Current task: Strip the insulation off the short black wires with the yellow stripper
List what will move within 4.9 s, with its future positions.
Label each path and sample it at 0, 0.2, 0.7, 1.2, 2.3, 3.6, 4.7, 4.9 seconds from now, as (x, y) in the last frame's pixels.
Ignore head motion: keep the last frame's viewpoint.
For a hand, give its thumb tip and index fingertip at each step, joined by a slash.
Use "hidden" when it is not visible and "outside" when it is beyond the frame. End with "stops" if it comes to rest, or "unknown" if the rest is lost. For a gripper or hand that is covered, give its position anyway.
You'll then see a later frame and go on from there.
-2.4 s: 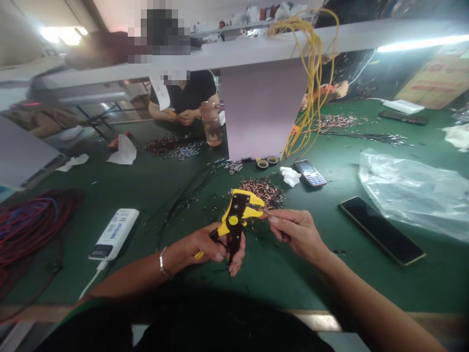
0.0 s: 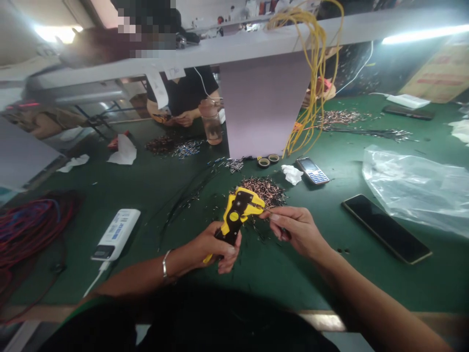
yellow and black wire stripper: (235, 215) (232, 213) (222, 198) (229, 204) (233, 202) (236, 212) (238, 214) (238, 216)
short black wire: hidden hidden (253, 226) (243, 238) (276, 211) (275, 203) (272, 207) (271, 208)
left hand: (234, 257)/(236, 247) (230, 256)/(236, 246) (232, 232)/(233, 221) (239, 239)/(237, 229) (235, 236)/(234, 226) (229, 251)/(245, 235) (232, 255)/(246, 240) (232, 255)/(246, 240)
right hand: (268, 215)/(260, 219) (269, 214)/(261, 218) (257, 226)/(251, 231) (246, 240)/(243, 248) (272, 213)/(273, 214) (279, 207)/(271, 207) (277, 212)/(266, 211) (276, 214)/(266, 211)

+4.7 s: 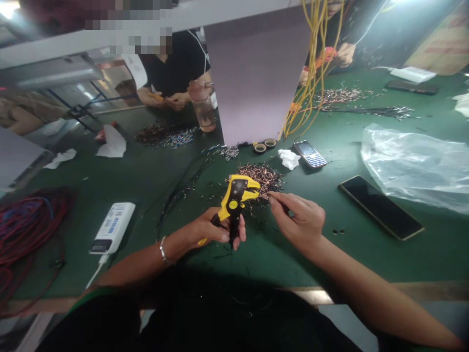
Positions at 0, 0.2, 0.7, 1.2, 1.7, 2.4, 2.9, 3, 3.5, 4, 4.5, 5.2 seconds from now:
short black wire: (269, 194) (268, 195) (265, 197) (265, 197) (260, 200) (250, 207) (249, 208) (249, 208) (255, 196) (258, 192) (259, 195) (262, 197)
left hand: (229, 243)/(243, 227) (229, 243)/(243, 228) (221, 243)/(241, 229) (220, 241)/(240, 227) (227, 239)/(241, 223) (238, 242)/(243, 228) (241, 237)/(239, 231) (241, 236)/(237, 229) (233, 230)/(235, 222) (228, 236)/(238, 228) (230, 239)/(240, 230) (235, 238)/(237, 231)
right hand: (274, 198)/(263, 197) (273, 200)/(263, 198) (271, 196)/(268, 195) (269, 197)/(266, 198) (266, 204)/(258, 204) (254, 219)/(244, 215) (253, 219)/(244, 217) (253, 219)/(244, 217) (262, 201)/(255, 201) (263, 199)/(255, 198) (261, 201)/(257, 207) (262, 202)/(259, 213)

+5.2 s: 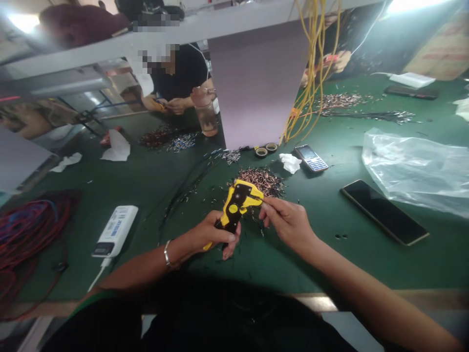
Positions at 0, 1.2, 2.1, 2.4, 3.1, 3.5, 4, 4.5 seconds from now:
left hand: (235, 241)/(237, 235) (228, 242)/(236, 233) (234, 242)/(233, 237) (236, 241)/(230, 237) (224, 246)/(242, 234) (224, 247)/(242, 233) (226, 248)/(243, 234) (228, 245)/(240, 235)
right hand: (262, 205)/(259, 217) (261, 205)/(257, 207) (263, 206)/(258, 208) (262, 205)/(258, 209) (265, 204)/(260, 205) stops

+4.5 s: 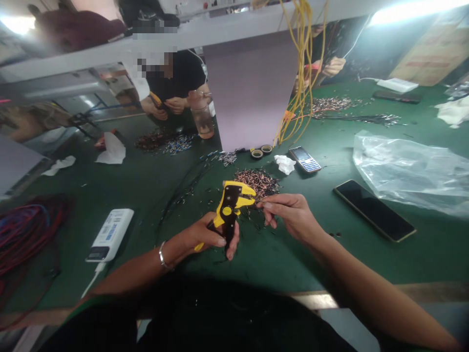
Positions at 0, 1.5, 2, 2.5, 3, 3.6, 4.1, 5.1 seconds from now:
yellow and black wire stripper: (228, 209) (222, 207) (217, 192) (225, 203) (231, 206) (235, 213) (237, 210) (233, 210)
short black wire: (259, 202) (255, 201) (258, 204) (266, 198) (253, 210) (248, 215) (249, 212) (258, 200)
left hand: (226, 246)/(238, 236) (229, 242)/(230, 235) (222, 227)/(228, 218) (224, 239)/(237, 224) (231, 243)/(240, 228) (241, 243)/(239, 236) (240, 236)/(233, 232) (232, 246)/(241, 236)
right hand: (264, 206)/(260, 206) (264, 205)/(259, 205) (262, 207)/(258, 207) (266, 201)/(263, 205) (259, 213)/(252, 221) (254, 220)/(249, 232) (253, 217)/(244, 220) (259, 205)/(256, 213)

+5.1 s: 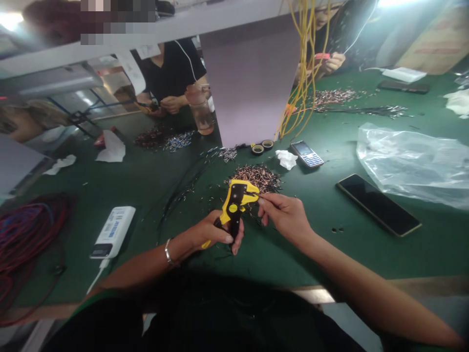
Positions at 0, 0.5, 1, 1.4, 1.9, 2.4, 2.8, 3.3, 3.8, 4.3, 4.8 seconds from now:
yellow and black wire stripper: (234, 206) (232, 208) (229, 206) (229, 202) (223, 194) (220, 189) (216, 189) (213, 186) (224, 194) (228, 200) (233, 205)
short black wire: hidden hidden hidden hidden hidden (242, 221) (246, 221) (257, 205) (264, 195) (269, 191) (265, 194)
left hand: (232, 243)/(242, 233) (235, 241)/(241, 234) (236, 240)/(236, 233) (234, 238)/(230, 234) (226, 228)/(231, 221) (233, 219)/(232, 211) (232, 219)/(228, 210) (228, 217)/(227, 207) (230, 226)/(235, 214) (232, 235)/(239, 220) (235, 240)/(242, 226)
right hand: (260, 201)/(256, 209) (260, 203)/(256, 212) (261, 203)/(255, 201) (260, 202)/(254, 202) (261, 200)/(255, 202) (245, 223)/(239, 229) (248, 222)/(245, 226) (258, 207)/(258, 208) (266, 198)/(266, 196) (271, 194)/(270, 193) (269, 197)/(264, 198)

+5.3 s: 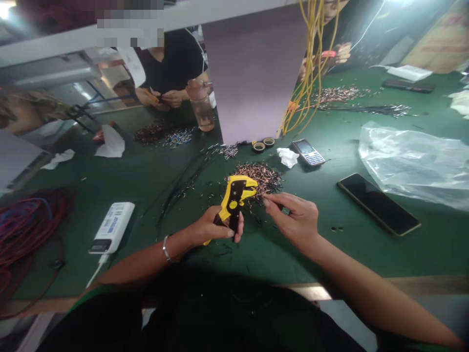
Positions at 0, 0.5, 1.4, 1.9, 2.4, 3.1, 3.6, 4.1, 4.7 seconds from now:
short black wire: (262, 196) (261, 197) (257, 205) (251, 209) (249, 209) (248, 210) (259, 192) stops
left hand: (236, 237)/(241, 224) (227, 235)/(239, 223) (236, 240)/(244, 226) (242, 237)/(243, 229) (242, 238)/(243, 230) (245, 233)/(233, 230) (232, 232)/(238, 223) (233, 238)/(241, 228) (234, 238)/(240, 231)
right hand: (267, 200)/(259, 203) (266, 200)/(264, 201) (262, 210)/(254, 211) (257, 217)/(250, 217) (255, 221)/(244, 217) (254, 218)/(245, 218) (262, 197)/(259, 196) (261, 198)/(260, 199) (260, 199)/(258, 202)

